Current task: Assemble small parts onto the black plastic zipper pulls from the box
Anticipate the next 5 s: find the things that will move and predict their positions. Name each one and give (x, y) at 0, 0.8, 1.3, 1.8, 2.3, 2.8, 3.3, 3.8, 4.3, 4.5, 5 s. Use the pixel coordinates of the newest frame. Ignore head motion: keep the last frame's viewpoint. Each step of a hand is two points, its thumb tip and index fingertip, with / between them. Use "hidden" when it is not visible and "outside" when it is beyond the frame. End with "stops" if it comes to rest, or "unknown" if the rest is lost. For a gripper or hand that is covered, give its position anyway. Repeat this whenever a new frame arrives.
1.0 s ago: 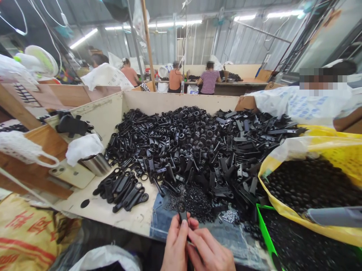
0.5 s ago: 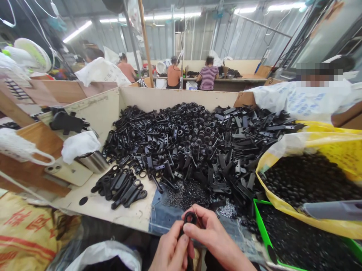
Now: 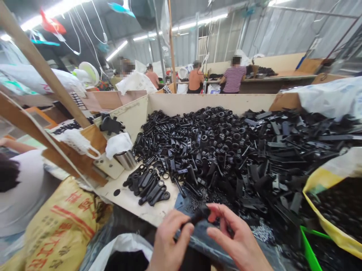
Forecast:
black plastic zipper pull: (194, 220) (154, 173) hidden hidden hidden hidden hidden hidden hidden hidden hidden
black plastic zipper pull: (180, 188) (182, 185) (187, 200) (195, 219) outside (209, 252) (199, 238) (202, 236) (204, 235) (208, 237) (212, 246)
small round black insert: hidden hidden hidden hidden hidden hidden (228, 173) (214, 213) (212, 231) (216, 239) (217, 242)
left hand: (185, 220)/(188, 221) (158, 171)/(159, 165) (160, 156)/(158, 152) (146, 190)/(147, 190) outside unknown
right hand: (207, 225)/(205, 211) (188, 190)/(187, 193) unknown

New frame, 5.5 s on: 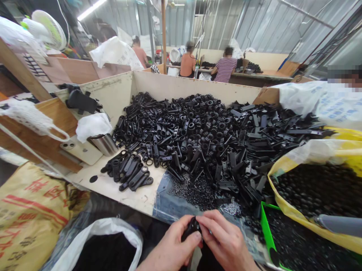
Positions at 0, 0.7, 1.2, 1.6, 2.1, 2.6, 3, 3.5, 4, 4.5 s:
black plastic zipper pull: (191, 230) (195, 234) (196, 236) (199, 228) (186, 224) (183, 229) (163, 196) (165, 190) (160, 196) (176, 208)
thin metal pin tool: hidden hidden hidden hidden hidden hidden (210, 210) (208, 210) (197, 207) (208, 209)
left hand: (201, 233)/(203, 225) (199, 238)/(201, 233) (200, 243)/(206, 235) (194, 234)/(205, 222) (191, 227)/(184, 215) (192, 233)/(190, 220) (163, 199)/(165, 199) (163, 192)/(166, 192) (169, 194)/(166, 201) (189, 207)/(187, 215)
right hand: (206, 224)/(196, 221) (208, 234)/(200, 229) (205, 236)/(200, 225) (206, 227)/(200, 215) (194, 213)/(185, 207) (189, 220)/(183, 212) (201, 212)/(196, 211) (204, 209)/(199, 211) (197, 204)/(195, 209) (195, 208)/(191, 212)

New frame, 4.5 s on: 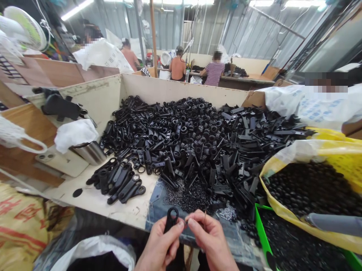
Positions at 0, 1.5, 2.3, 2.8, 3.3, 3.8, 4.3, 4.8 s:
black plastic zipper pull: (171, 221) (184, 230) (179, 221) (180, 220) (179, 221) (177, 224) stops
thin metal pin tool: (204, 218) hidden hidden (184, 224) (183, 225) (182, 228) stops
left hand: (184, 218)/(183, 226) (192, 247)/(189, 223) (182, 221)/(185, 216) (180, 221)/(180, 214) (182, 220)/(185, 220) (180, 223)/(183, 222) (179, 227)/(180, 223) (179, 225)/(183, 224)
right hand: (190, 220)/(186, 223) (192, 228)/(187, 228) (202, 234)/(189, 218) (195, 232)/(183, 227) (194, 234)/(182, 229) (191, 234)/(180, 240) (190, 232)/(180, 242) (190, 236)/(181, 228)

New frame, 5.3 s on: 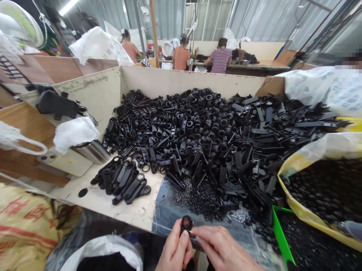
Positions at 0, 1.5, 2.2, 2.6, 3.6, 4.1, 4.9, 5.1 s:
black plastic zipper pull: (185, 227) hidden (186, 211) (189, 214) (199, 237) (134, 202) hidden hidden
flat black plastic lever: hidden hidden (204, 211) (193, 223) hidden hidden hidden hidden
thin metal pin tool: (191, 233) (233, 173) (222, 199) (214, 220) hidden hidden (192, 172) (216, 179)
right hand: (199, 242)/(190, 230) (230, 181)/(233, 177) (209, 210)/(203, 207) (197, 223)/(193, 218) (199, 225)/(203, 235) (185, 223)/(183, 210) (198, 177)/(197, 181) (215, 182)/(210, 180)

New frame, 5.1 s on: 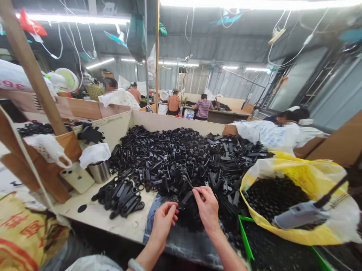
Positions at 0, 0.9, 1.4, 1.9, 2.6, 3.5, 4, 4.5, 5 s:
black plastic zipper pull: hidden (166, 219) (176, 217) (181, 235) (181, 254) hidden hidden (184, 222) (179, 228)
thin metal pin tool: (195, 189) (192, 175) (195, 181) hidden hidden hidden hidden (195, 216) hidden
left hand: (177, 203)/(178, 206) (165, 201)/(175, 207) (178, 204)/(183, 207) (188, 223)/(189, 228) (188, 237)/(192, 236) unknown
right hand: (194, 189)/(192, 192) (191, 179)/(193, 174) (194, 184)/(195, 178) (185, 229)/(181, 219) (192, 240)/(186, 229) unknown

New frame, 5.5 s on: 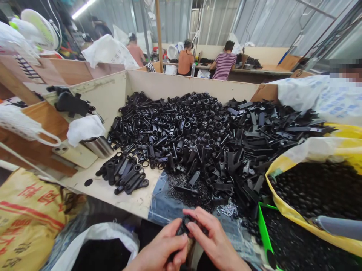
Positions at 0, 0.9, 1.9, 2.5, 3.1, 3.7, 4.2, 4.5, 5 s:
black plastic zipper pull: (183, 228) (163, 197) (161, 211) (156, 204) (152, 207) (162, 204) (165, 206) (162, 207) (166, 212)
thin metal pin tool: hidden hidden (185, 207) (191, 209) (182, 214) (195, 216) (194, 212) stops
left hand: (191, 238)/(194, 228) (162, 198)/(163, 200) (172, 208)/(170, 216) (168, 203)/(167, 208) (164, 204)/(164, 207) (170, 203)/(172, 204) (174, 205)/(176, 207) (175, 206)/(173, 211) (179, 210)/(180, 219)
right hand: (190, 226)/(182, 214) (193, 201)/(190, 205) (186, 205)/(185, 209) (199, 209)/(187, 203) (191, 213)/(179, 204) (201, 215)/(190, 209) (193, 210)/(193, 217) (190, 211)/(188, 215) (185, 213)/(181, 222)

